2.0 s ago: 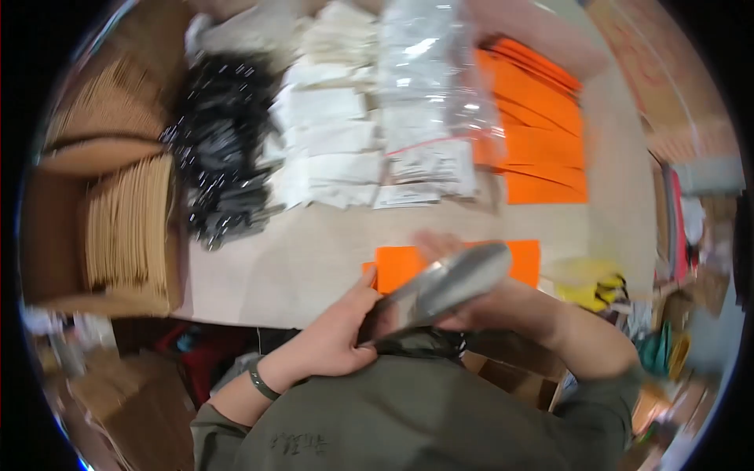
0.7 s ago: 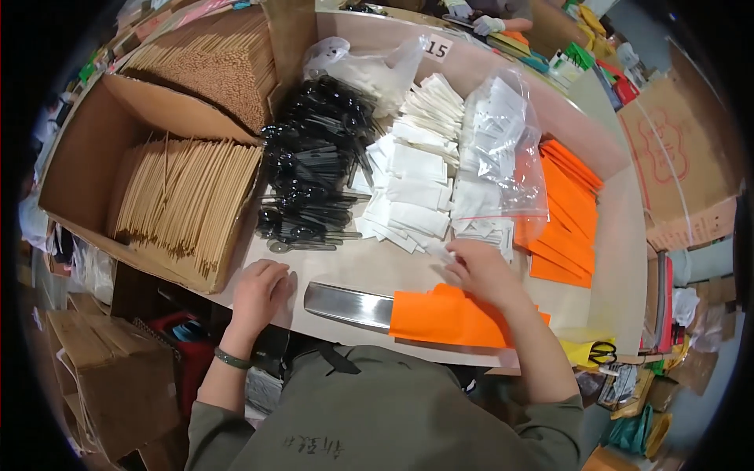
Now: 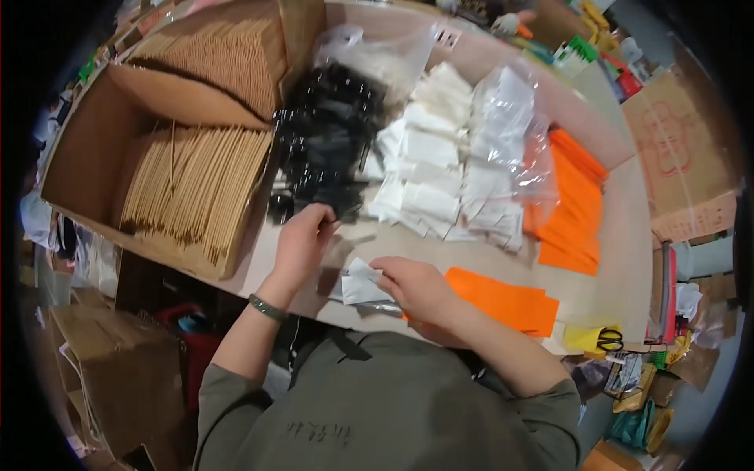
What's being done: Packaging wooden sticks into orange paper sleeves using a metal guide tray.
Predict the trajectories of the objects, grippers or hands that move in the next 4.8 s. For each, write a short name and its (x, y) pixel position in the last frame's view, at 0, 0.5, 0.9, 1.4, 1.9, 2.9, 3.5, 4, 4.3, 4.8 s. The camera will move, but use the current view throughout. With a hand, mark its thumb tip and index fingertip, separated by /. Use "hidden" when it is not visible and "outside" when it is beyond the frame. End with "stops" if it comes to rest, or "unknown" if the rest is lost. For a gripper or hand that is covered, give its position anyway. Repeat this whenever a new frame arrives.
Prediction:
metal guide tray: (377, 305) (377, 305) (377, 305) (377, 305) (377, 305) (377, 305) (477, 320) (392, 296) (387, 299) (372, 291)
orange paper sleeve: (477, 309) (477, 309) (477, 309) (477, 309) (477, 309) (489, 310) (450, 298) hidden hidden hidden
orange paper sleeve: hidden hidden hidden hidden hidden hidden (536, 314) (498, 308) (480, 299) (484, 309)
white napkin and packet: (363, 283) (378, 292) (378, 292) (378, 292) (378, 292) hidden hidden hidden hidden hidden
dark plastic spoon: (333, 220) (386, 307) (358, 303) (358, 303) (358, 303) hidden hidden hidden hidden hidden
pair of wooden chopsticks: hidden hidden hidden (166, 163) (358, 298) hidden hidden hidden hidden hidden
left hand: (333, 228)/(329, 222) (373, 310)/(375, 301) (224, 215)/(217, 213) (185, 211)/(185, 206) (305, 302)/(313, 299) (382, 305)/(373, 253) (425, 356)/(429, 335) (352, 326)/(355, 287) (365, 318)/(379, 275) (359, 319)/(354, 283)
right hand: (378, 283)/(375, 268) (406, 318)/(403, 291) (398, 324)/(389, 307) (408, 329)/(401, 308) (413, 328)/(403, 310) (417, 320)/(411, 294) (447, 330)/(457, 303) (429, 299)/(441, 303) (424, 261)/(429, 267) (488, 251)/(491, 250)

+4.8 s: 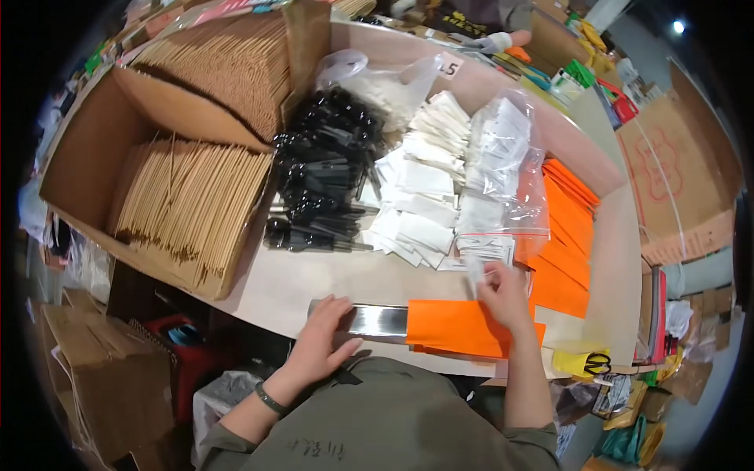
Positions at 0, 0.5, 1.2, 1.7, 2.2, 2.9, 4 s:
orange paper sleeve: (465, 327) (465, 327) (465, 327) (465, 327) (465, 327) (465, 327) (397, 331)
white napkin and packet: (476, 271) (435, 241) (375, 313) (386, 313) (386, 313) (386, 313) hidden
dark plastic spoon: hidden (331, 244) (344, 242) (377, 317) (371, 320) (371, 320) hidden
left hand: (354, 341)/(349, 305) (314, 242)/(317, 225) (334, 239)/(335, 232) (352, 301)/(354, 296) (210, 242)/(207, 240) (307, 298)/(317, 291) (369, 339)/(384, 304)
right hand: (482, 277)/(485, 276) (445, 257)/(445, 253) (390, 323)/(390, 312) (401, 346)/(393, 325) (389, 349)/(384, 329) (411, 346)/(400, 329) (408, 350)/(406, 339)

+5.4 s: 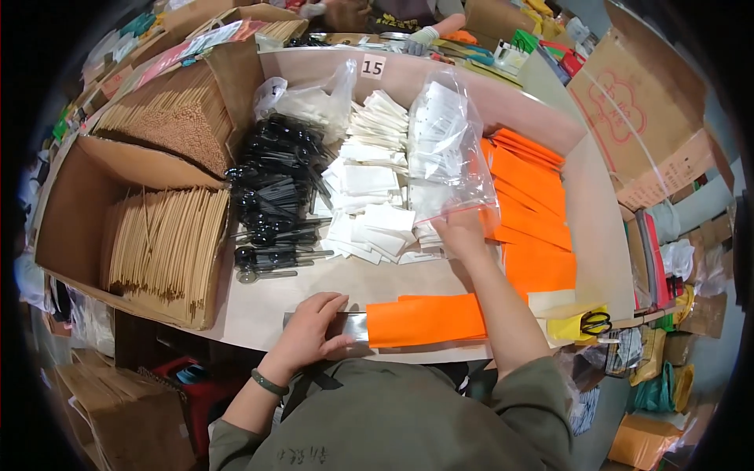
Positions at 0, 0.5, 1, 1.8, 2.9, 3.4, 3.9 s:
white napkin and packet: hidden (391, 226) (326, 318) (335, 325) stops
dark plastic spoon: (263, 276) (278, 271) (288, 273) (304, 286) (324, 334) stops
pair of wooden chopsticks: hidden hidden hidden hidden hidden (232, 287) (312, 323)
left hand: (351, 341)/(344, 301) (272, 280)/(271, 271) (285, 282)/(281, 274) (299, 288)/(289, 286) (189, 275)/(188, 278) (250, 312)/(254, 310) (267, 325)/(266, 324)
right hand: (435, 223)/(445, 226) (404, 217)/(406, 221) (349, 311)/(350, 306) (384, 332)/(381, 317) (363, 352)/(345, 337) (364, 347)/(349, 333) (373, 346)/(355, 333)

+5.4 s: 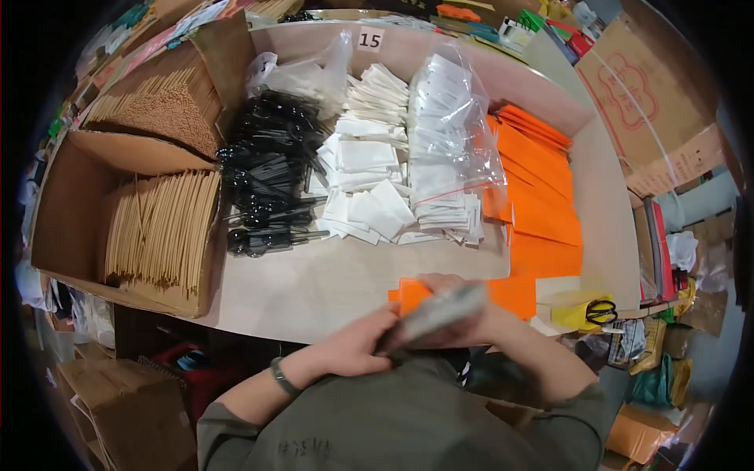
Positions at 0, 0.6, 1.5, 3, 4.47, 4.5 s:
metal guide tray: (434, 316) (360, 315) (329, 308) stops
orange paper sleeve: (504, 296) (479, 301) (431, 310) stops
dark plastic spoon: hidden hidden (279, 247) (341, 312) (335, 319) (335, 319)
left hand: (389, 361)/(404, 325) (329, 338)/(320, 308) (272, 260)/(271, 241) (339, 313)/(330, 305) (306, 301)/(297, 289) (317, 301)/(305, 286)
right hand: (427, 338)/(430, 304) (398, 303)/(406, 303) (463, 232)/(465, 226) (366, 327)/(356, 312) (366, 337)/(358, 317) (363, 338)/(356, 318)

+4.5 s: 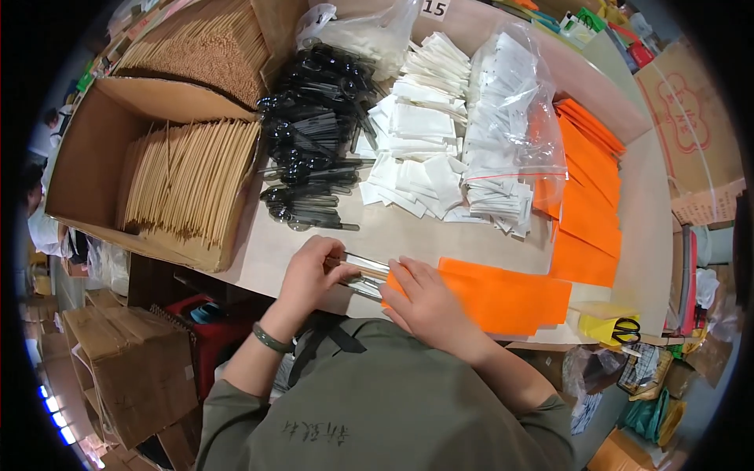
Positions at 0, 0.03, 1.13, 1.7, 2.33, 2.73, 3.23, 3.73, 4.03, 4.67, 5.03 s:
metal guide tray: (365, 276) (365, 276) (471, 315) (391, 295) (357, 276) stops
orange paper sleeve: (474, 298) (474, 298) (452, 280) hidden hidden hidden hidden hidden hidden hidden hidden
orange paper sleeve: hidden hidden (537, 296) (514, 292) (469, 292) stops
white napkin and packet: hidden hidden hidden hidden (486, 216) (428, 201) (356, 275) (373, 269) (373, 269) (373, 269) hidden
dark plastic spoon: hidden hidden (318, 224) (318, 224) (318, 224) (328, 224) (314, 231) (363, 279) (363, 279) (363, 279) hidden
pair of wooden chopsticks: hidden hidden hidden hidden hidden hidden hidden hidden hidden (346, 273) (367, 266)
left hand: (335, 266)/(327, 252) (346, 267)/(336, 250) (408, 356)/(431, 326) (352, 309)/(358, 272) (297, 259)/(298, 243) (318, 231)/(314, 229) (306, 240)/(303, 235) (316, 243)/(310, 229) (215, 219)/(211, 218) (299, 268)/(302, 267) (360, 260)/(333, 253)
right hand: (393, 311)/(388, 290) (390, 312)/(387, 290) (459, 325)/(461, 290) (430, 284)/(439, 286) (489, 226)/(494, 229) (439, 211)/(447, 210) (371, 290)/(382, 285) (396, 301)/(386, 286) (393, 308)/(386, 289) (410, 307)/(399, 288) (399, 304)/(403, 276)

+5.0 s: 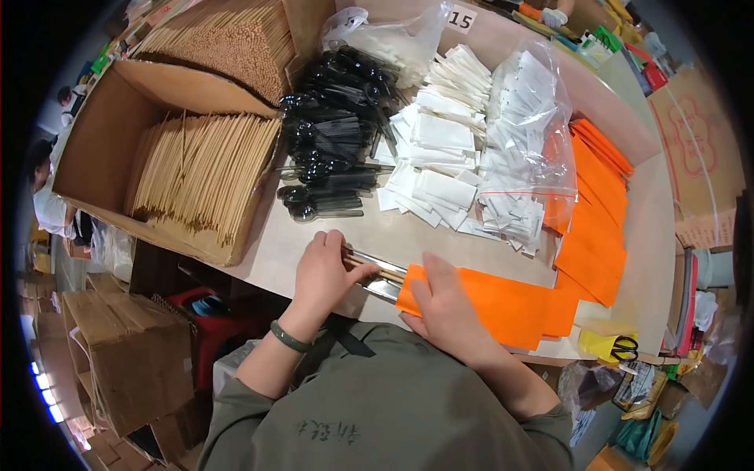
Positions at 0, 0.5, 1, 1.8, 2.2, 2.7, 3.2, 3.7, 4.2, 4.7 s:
metal guide tray: (379, 277) (379, 277) (489, 304) (395, 291) (366, 282) stops
orange paper sleeve: (485, 306) (495, 312) (470, 285) hidden hidden hidden hidden hidden hidden hidden
orange paper sleeve: hidden hidden hidden (512, 303) (467, 302) stops
white napkin and packet: hidden hidden hidden hidden (480, 231) (444, 192) (452, 198) (380, 280) (374, 278) (389, 270)
dark plastic spoon: hidden hidden hidden (326, 214) (331, 222) (325, 213) (333, 223) (334, 230) (352, 257) (373, 275)
left hand: (373, 265)/(346, 256) (400, 299)/(394, 249) (426, 345)/(439, 311) (371, 304)/(385, 260) (324, 229)/(321, 219) (319, 208)/(323, 206) (327, 219)/(337, 211) (326, 237)/(336, 235) (343, 260)/(346, 258) (241, 201)/(239, 192)
right hand: (409, 310)/(416, 283) (423, 312)/(424, 292) (477, 330)/(480, 285) (422, 262)/(428, 262) (497, 245)/(502, 237) (461, 207)/(463, 205) (466, 194)/(468, 193) (398, 282)/(400, 273) (398, 278)/(395, 271) (409, 311)/(400, 292)

